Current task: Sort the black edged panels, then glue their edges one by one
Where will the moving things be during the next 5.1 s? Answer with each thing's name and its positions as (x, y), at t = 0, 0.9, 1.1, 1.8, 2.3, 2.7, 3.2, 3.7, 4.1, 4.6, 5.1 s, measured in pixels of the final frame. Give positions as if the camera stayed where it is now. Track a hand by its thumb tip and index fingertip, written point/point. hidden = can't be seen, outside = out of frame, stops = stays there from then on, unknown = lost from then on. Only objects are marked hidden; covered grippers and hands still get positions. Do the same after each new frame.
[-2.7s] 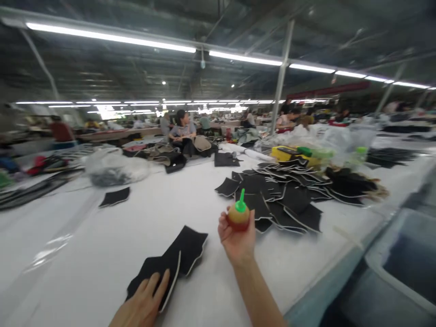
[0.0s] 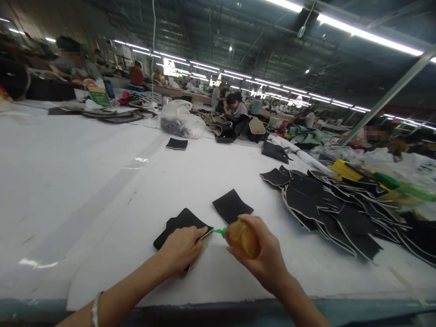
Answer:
glue squeeze bottle with green nozzle: (241, 237) (246, 236) (243, 239) (241, 249) (236, 265) (244, 258) (249, 244) (248, 247) (249, 246) (243, 257) (271, 239)
black edged panel: (183, 233) (184, 235) (183, 235) (184, 235) (184, 235) (184, 235) (184, 234) (184, 235) (185, 235) (185, 234) (190, 241)
left hand: (200, 237)/(211, 232) (200, 243)/(207, 229) (200, 243)/(207, 229) (200, 244)/(206, 230) (200, 244)/(205, 229) (200, 244)/(205, 230) (200, 243)/(205, 230) (201, 244)/(206, 231) (201, 244)/(206, 231) (200, 244)/(206, 231) (186, 230)/(188, 220)
right hand: (231, 246)/(239, 219) (236, 240)/(245, 219) (235, 244)/(244, 222) (232, 261)/(239, 234) (232, 275)/(237, 241) (238, 263)/(244, 235) (241, 257)/(248, 232) (240, 255)/(248, 231) (242, 251)/(250, 230) (237, 266)/(244, 239) (277, 226)/(265, 223)

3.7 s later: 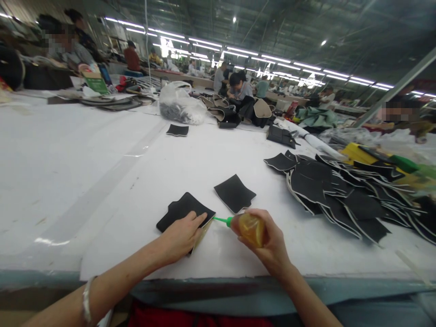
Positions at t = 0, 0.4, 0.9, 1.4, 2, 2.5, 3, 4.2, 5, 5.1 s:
glue squeeze bottle with green nozzle: (249, 229) (249, 227) (243, 238) (272, 221) (301, 180) hidden hidden (291, 213) (264, 214) (262, 214)
black edged panel: (186, 217) (186, 217) (187, 216) (191, 223) (180, 157) (177, 128) stops
black edged panel: (234, 193) (234, 193) (234, 193) (234, 193) (234, 193) (234, 193) (234, 193) (189, 208) (185, 205) (186, 206)
left hand: (202, 226)/(207, 214) (202, 225)/(208, 214) (201, 225)/(207, 214) (187, 212)/(190, 204) (171, 154)/(164, 157) (171, 125)/(171, 128) unknown
right hand: (241, 236)/(249, 213) (242, 233)/(251, 212) (237, 246)/(245, 221) (280, 209)/(267, 207) (305, 180)/(287, 172) unknown

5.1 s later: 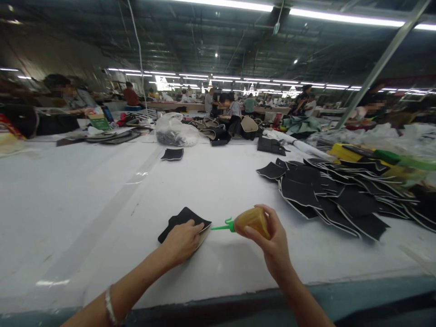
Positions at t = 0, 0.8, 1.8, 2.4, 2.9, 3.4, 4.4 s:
glue squeeze bottle with green nozzle: (250, 223) (236, 221) (232, 232) (227, 243) (231, 240) (226, 245) (240, 229)
right hand: (246, 227)/(257, 209) (225, 228)/(236, 208) (224, 238)/(234, 218) (221, 249)/(229, 225) (223, 249)/(231, 223) (222, 253)/(228, 226) (233, 237)/(242, 215)

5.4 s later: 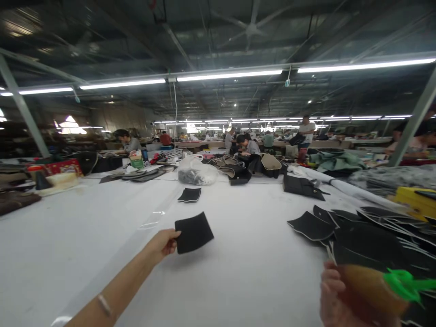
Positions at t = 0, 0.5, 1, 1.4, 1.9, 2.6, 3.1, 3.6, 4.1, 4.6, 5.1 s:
glue squeeze bottle with green nozzle: (375, 292) (410, 311) outside outside outside outside outside outside outside outside outside
black edged panel: (193, 233) (189, 194) stops
black edged panel: (311, 226) (311, 226) (311, 226) (314, 225) (228, 304) (183, 290) (180, 292) (177, 317) stops
left hand: (185, 231)/(177, 234) (184, 193)/(185, 195) (218, 205)/(216, 206) (311, 240)/(317, 228) (202, 297)/(218, 316) (194, 320)/(198, 302) (194, 306)/(201, 309) outside/(215, 309) outside/(212, 307) outside/(210, 309) outside/(208, 309)

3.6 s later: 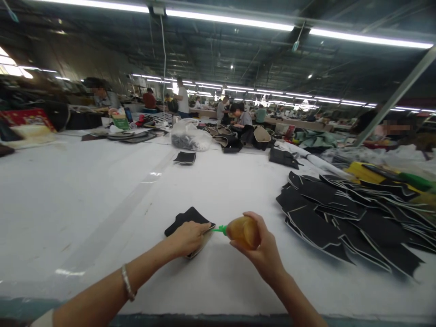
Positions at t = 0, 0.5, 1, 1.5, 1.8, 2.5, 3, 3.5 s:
glue squeeze bottle with green nozzle: (242, 232) (236, 233) (242, 226) (234, 238) (233, 242) (232, 249) (239, 242) (241, 240)
right hand: (233, 240)/(244, 216) (227, 239)/(236, 216) (232, 231)/(242, 214) (229, 239)/(238, 219) (229, 244)/(236, 223) (228, 256)/(235, 230) (231, 255)/(239, 230) (236, 248)/(243, 224)

